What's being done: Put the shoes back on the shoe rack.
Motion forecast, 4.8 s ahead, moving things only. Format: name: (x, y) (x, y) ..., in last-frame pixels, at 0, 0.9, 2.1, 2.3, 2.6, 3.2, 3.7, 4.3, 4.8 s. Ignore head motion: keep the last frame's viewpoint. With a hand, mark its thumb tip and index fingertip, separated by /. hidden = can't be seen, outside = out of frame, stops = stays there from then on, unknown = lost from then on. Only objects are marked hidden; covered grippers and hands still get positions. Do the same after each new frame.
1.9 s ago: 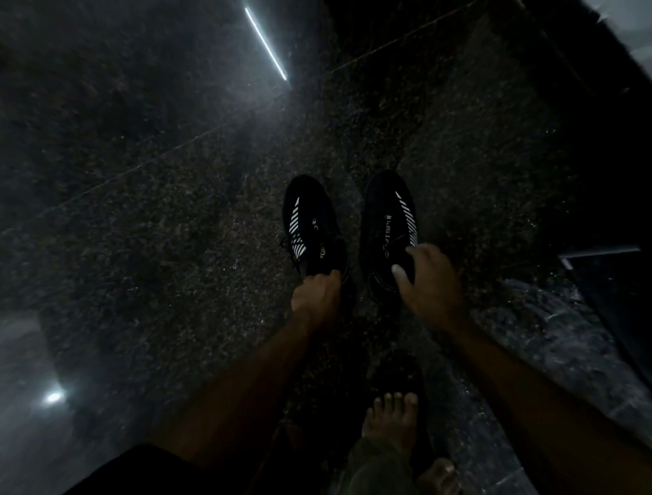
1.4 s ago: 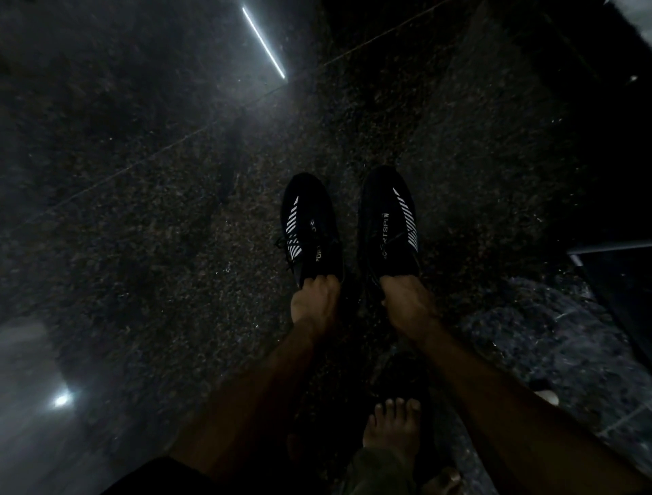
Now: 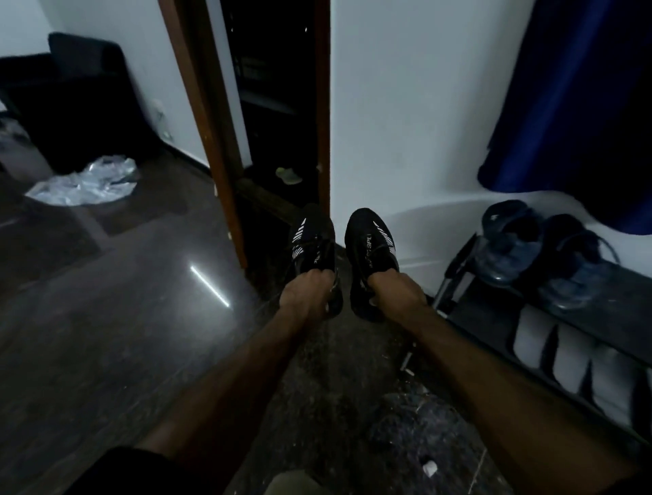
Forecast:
black sports shoe with white stripes: (314, 255) (643, 170) (644, 285) (643, 288) (631, 286) (624, 284) (633, 289) (628, 298) (628, 298)
black sports shoe with white stripes: (370, 257) outside outside outside outside outside outside outside outside
left hand: (328, 304)/(326, 284) outside outside outside outside (646, 336)/outside outside (624, 342)/(644, 304) (589, 376)/(607, 342)
right hand: (377, 296)/(374, 286) outside outside outside outside outside outside outside outside

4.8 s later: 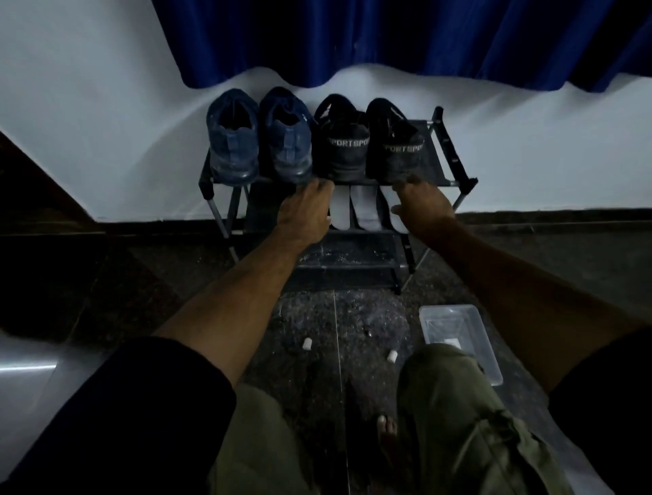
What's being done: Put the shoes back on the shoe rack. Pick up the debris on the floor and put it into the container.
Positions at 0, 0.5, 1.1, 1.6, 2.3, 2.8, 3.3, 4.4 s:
small white cylindrical piece: (307, 344) (307, 344) (307, 344) hidden hidden hidden (346, 327) (413, 318)
small white cylindrical piece: (392, 356) (392, 356) (392, 356) (392, 356) (391, 355) (388, 355) (424, 326) (451, 335)
left hand: (328, 218)/(328, 185) (338, 270)/(333, 242) (338, 308)/(333, 291) (331, 340)/(326, 325) (320, 344)/(316, 330) unknown
right hand: (399, 206)/(398, 191) (404, 261)/(407, 248) (398, 310)/(396, 301) (392, 344)/(394, 334) (385, 359)/(384, 357) (384, 359)/(384, 356) (423, 326)/(426, 323) (444, 327)/(448, 320)

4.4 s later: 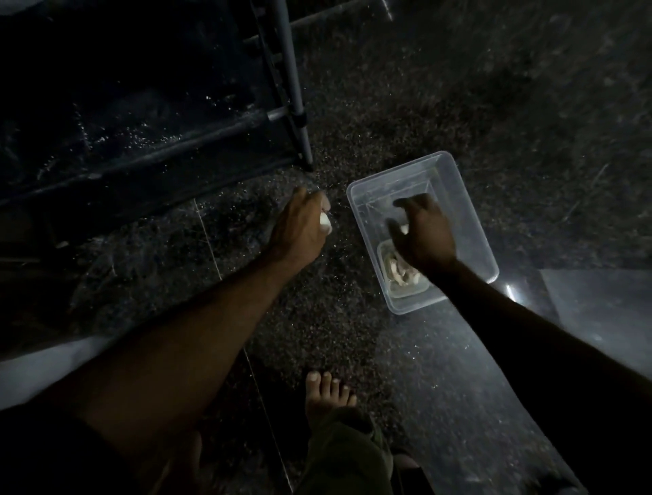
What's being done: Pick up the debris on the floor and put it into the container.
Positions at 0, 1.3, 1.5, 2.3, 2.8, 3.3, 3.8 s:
small white cylindrical piece: (325, 221) (394, 200) stops
small white cylindrical piece: (404, 228) hidden hidden (418, 224) stops
tiny grey debris scrap: (271, 258) (271, 258) (271, 258) (274, 256) (319, 212) hidden hidden
left hand: (329, 224)/(328, 206) (261, 254)/(258, 229) (260, 255)/(256, 230) (275, 254)/(277, 253) (317, 225)/(315, 213) (370, 236)/(365, 219) (366, 265)/(360, 243)
right hand: (390, 217)/(397, 199) (397, 197)/(395, 185) (388, 204)/(394, 184) (296, 251)/(295, 241) (327, 208)/(329, 213) (440, 226)/(442, 223) (439, 256)/(439, 253)

